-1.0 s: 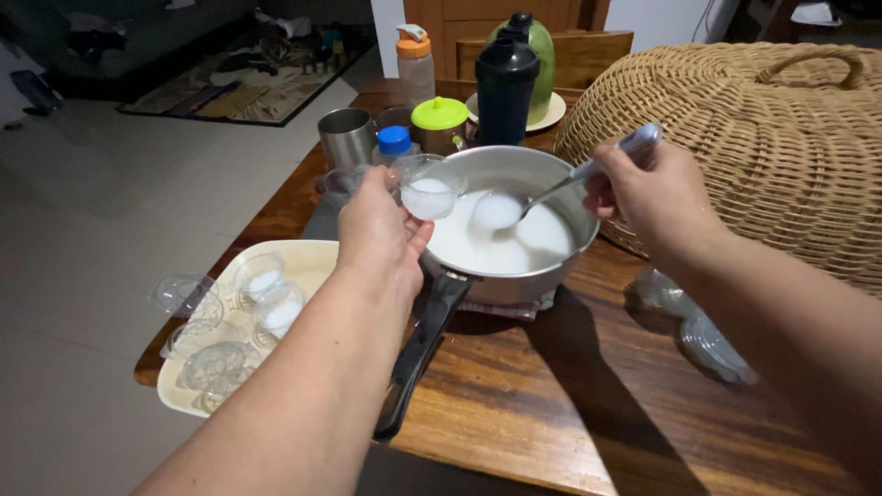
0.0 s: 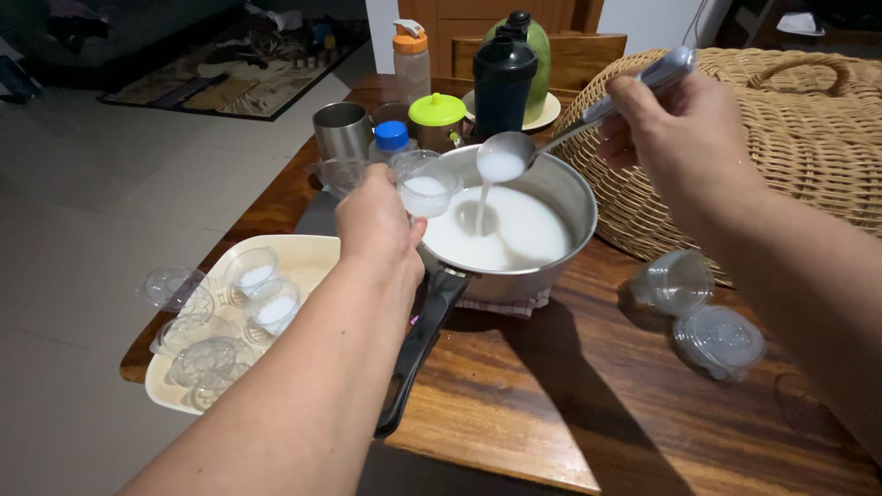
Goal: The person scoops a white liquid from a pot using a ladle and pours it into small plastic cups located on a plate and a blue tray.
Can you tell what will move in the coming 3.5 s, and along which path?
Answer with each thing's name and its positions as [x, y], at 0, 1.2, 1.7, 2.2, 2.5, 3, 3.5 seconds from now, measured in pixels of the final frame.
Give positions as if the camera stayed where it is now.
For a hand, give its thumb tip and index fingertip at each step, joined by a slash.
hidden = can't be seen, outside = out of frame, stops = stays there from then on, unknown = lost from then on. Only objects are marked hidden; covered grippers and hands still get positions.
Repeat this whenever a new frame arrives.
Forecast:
metal ladle with gray-blue handle: [579, 121] [552, 83] [593, 107] [561, 217] [556, 224] [519, 232] [519, 232]
small clear plastic cup with hinged lid: [426, 187] [449, 181] [446, 178] [488, 160] [539, 158] [698, 165] outside
left hand: [385, 166]/[395, 174] [409, 162]/[421, 165] [406, 160]/[417, 163] [445, 140]/[460, 143] [499, 138]/[511, 142] [658, 129]/[672, 138] [847, 197]/[869, 212]
right hand: [620, 81]/[612, 103] [595, 52]/[578, 55] [640, 82]/[624, 100] [579, 210]/[573, 203] [580, 215]/[577, 215] [776, 157]/[745, 180] outside

